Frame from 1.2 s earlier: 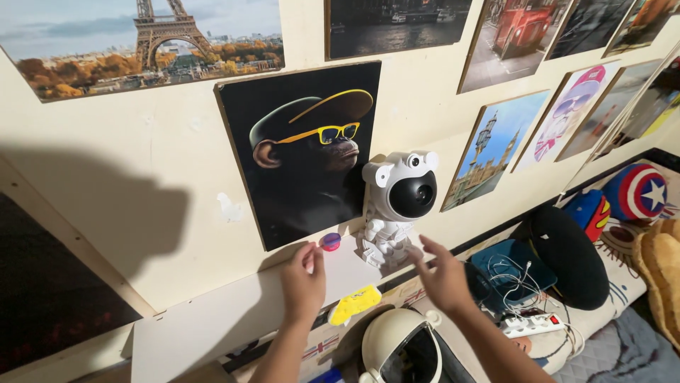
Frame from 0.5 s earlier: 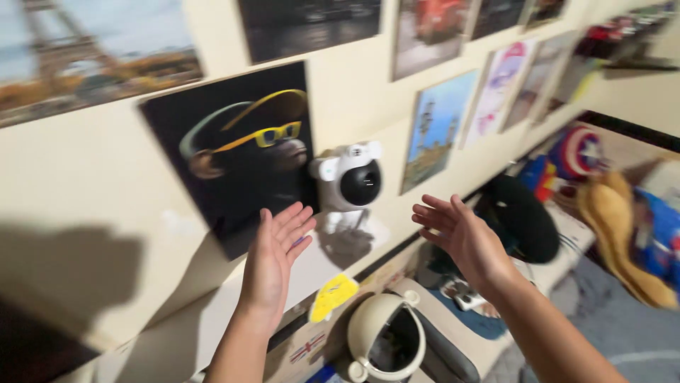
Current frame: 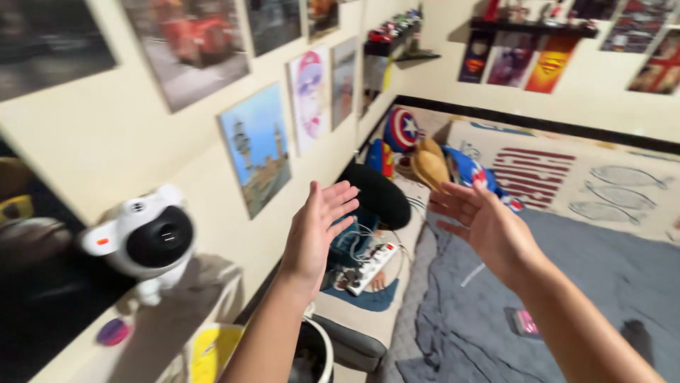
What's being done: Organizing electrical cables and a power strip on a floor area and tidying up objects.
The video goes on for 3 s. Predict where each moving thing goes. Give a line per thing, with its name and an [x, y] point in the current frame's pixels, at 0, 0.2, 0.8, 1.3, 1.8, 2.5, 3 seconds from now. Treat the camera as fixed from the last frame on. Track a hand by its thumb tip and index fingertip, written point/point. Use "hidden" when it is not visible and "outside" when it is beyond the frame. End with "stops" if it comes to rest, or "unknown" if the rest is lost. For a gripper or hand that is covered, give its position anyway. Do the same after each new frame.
left hand: [310, 184]/[345, 183] [385, 173]/[412, 180] [589, 172]/[607, 188] outside outside outside outside
right hand: [478, 182]/[439, 188] [559, 186]/[513, 190] outside outside outside outside outside

